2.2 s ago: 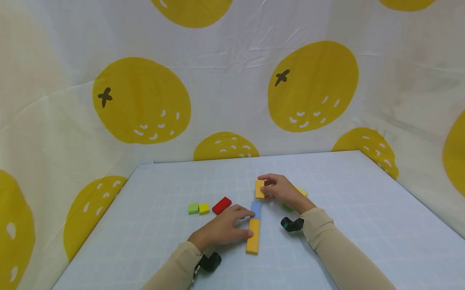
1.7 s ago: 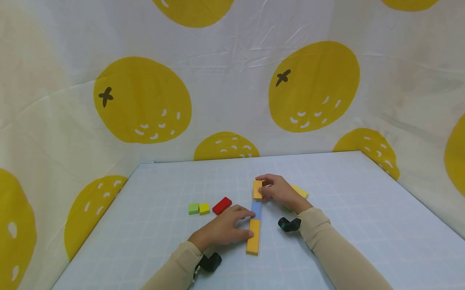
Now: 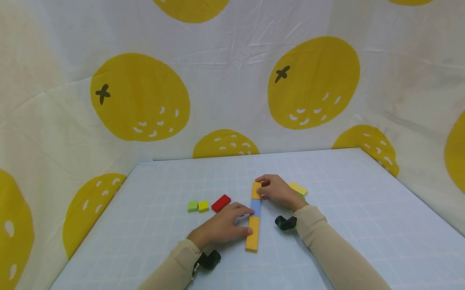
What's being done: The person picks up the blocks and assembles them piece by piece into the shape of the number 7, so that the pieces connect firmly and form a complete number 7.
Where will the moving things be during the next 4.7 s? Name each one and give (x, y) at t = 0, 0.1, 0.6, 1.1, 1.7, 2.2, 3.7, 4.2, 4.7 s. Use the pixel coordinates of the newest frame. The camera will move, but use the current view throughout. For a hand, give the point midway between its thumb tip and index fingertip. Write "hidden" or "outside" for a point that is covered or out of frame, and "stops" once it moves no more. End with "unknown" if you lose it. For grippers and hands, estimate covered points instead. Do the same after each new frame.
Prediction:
right hand: (255, 188) (255, 188) (257, 188) (256, 189) (256, 189) (257, 190) (299, 181) (297, 187) (297, 189)

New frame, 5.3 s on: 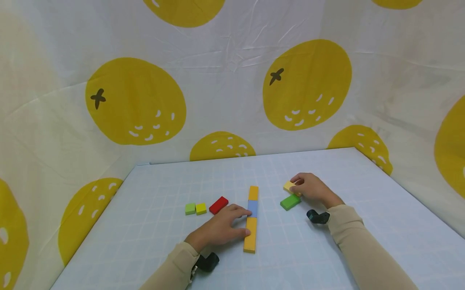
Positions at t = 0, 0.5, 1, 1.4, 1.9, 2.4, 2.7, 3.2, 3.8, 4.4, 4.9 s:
pale yellow rectangular block: (293, 188) (294, 188) (294, 188) (296, 185) (296, 182) (294, 180) (289, 178) (274, 175) (269, 176) (265, 175) (261, 177)
right hand: (291, 187) (292, 187) (293, 186) (293, 181) (294, 177) (291, 175) (288, 174) (275, 171) (269, 172) (265, 172) (263, 174)

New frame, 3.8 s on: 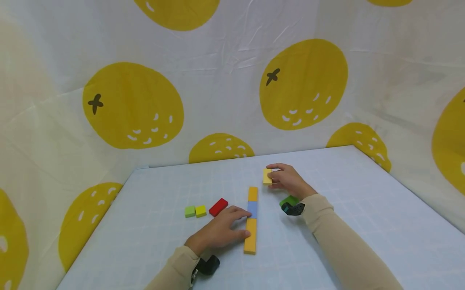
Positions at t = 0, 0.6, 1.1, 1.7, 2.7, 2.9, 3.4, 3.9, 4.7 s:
pale yellow rectangular block: (267, 176) (264, 175) (260, 177) (257, 177) (255, 179) stops
right hand: (267, 173) (264, 172) (261, 174) (259, 174) (256, 176) stops

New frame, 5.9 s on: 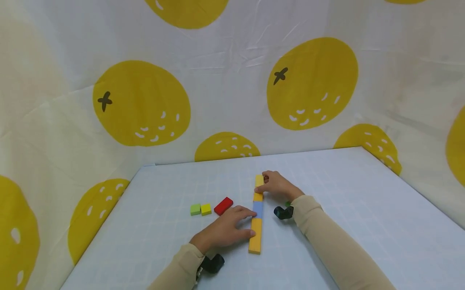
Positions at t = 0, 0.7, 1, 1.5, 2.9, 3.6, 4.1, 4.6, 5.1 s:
right hand: (259, 183) (262, 178) (268, 176) (288, 182) (297, 195) (298, 194) (297, 196) stops

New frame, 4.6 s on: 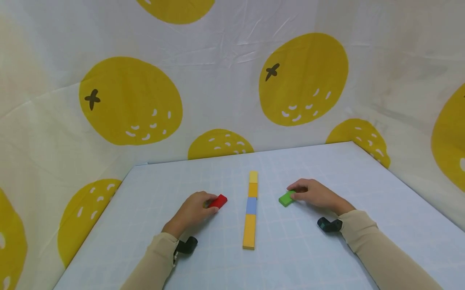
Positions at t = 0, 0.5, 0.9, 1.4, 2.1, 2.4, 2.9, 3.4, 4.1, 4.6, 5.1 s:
red rectangular block: (218, 202) (219, 203) (218, 203) (218, 202) (222, 199) (223, 191) (224, 187) (227, 182) (231, 176) (233, 171) (237, 170)
left hand: (216, 206) (217, 206) (217, 207) (217, 206) (222, 203) (224, 196) (225, 191) (228, 186) (231, 178) (234, 172) (237, 171)

